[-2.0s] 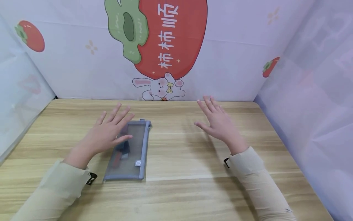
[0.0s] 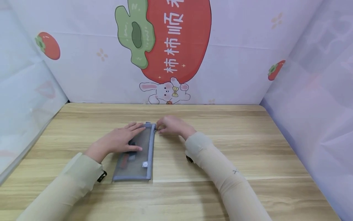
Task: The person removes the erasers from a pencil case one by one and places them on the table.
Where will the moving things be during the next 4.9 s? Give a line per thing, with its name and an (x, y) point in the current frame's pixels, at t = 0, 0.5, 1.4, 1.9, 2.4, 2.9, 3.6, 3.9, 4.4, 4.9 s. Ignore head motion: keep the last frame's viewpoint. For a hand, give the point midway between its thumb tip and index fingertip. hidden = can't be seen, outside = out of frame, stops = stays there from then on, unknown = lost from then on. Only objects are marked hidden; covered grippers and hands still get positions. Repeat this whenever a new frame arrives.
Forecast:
right hand: (156, 132) (156, 132) (156, 130) (156, 132) (156, 133) (156, 133) (156, 136) (157, 136) (156, 138) (156, 140)

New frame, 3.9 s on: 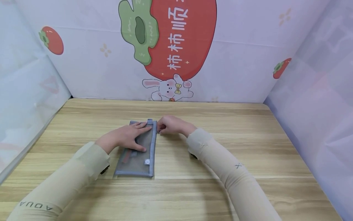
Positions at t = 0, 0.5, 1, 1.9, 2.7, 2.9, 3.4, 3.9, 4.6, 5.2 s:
right hand: (159, 134) (159, 135) (158, 137) (158, 142) (157, 145) (158, 145) (157, 148) (158, 151) (158, 152) (158, 155)

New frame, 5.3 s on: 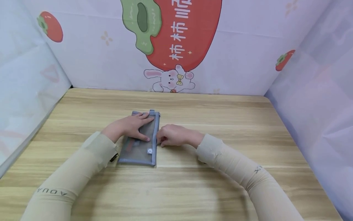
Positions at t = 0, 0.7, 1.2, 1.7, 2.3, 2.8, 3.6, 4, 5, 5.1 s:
right hand: (159, 146) (159, 150) (159, 156) (160, 159) (160, 163) (160, 165) (162, 166) (165, 157) (159, 125) (158, 125)

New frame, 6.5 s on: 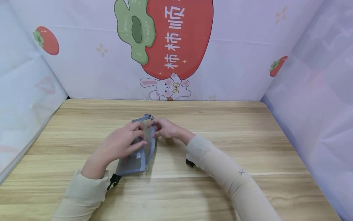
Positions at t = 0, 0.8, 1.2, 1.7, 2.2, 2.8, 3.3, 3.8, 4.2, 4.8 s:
left hand: (144, 144) (134, 136) (133, 133) (131, 134) (133, 136) stops
right hand: (149, 132) (154, 130) (155, 132) (156, 134) (156, 135) (150, 135) (141, 141) (138, 145) (139, 147) (140, 147)

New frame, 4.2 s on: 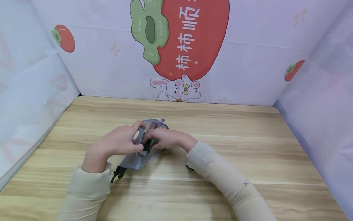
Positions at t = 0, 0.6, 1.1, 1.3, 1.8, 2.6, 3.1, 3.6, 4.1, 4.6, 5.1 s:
black eraser: (148, 145) (149, 145) (152, 146) (152, 146) (151, 146) (153, 144) (157, 142) (161, 139) (166, 134) (172, 128) (181, 122)
right hand: (147, 147) (149, 147) (150, 148) (150, 148) (148, 148) (151, 146) (155, 144) (158, 142) (164, 136) (170, 131) (179, 124)

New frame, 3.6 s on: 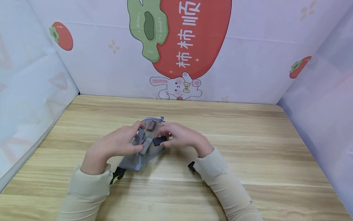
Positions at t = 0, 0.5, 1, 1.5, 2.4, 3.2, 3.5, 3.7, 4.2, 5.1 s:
black eraser: (160, 141) (165, 135) (172, 129) (181, 123) (199, 113) (208, 112) (209, 112) (210, 112) (214, 112) (212, 118)
right hand: (158, 143) (163, 137) (170, 131) (179, 124) (198, 115) (207, 113) (209, 114) (210, 113) (214, 114) (211, 119)

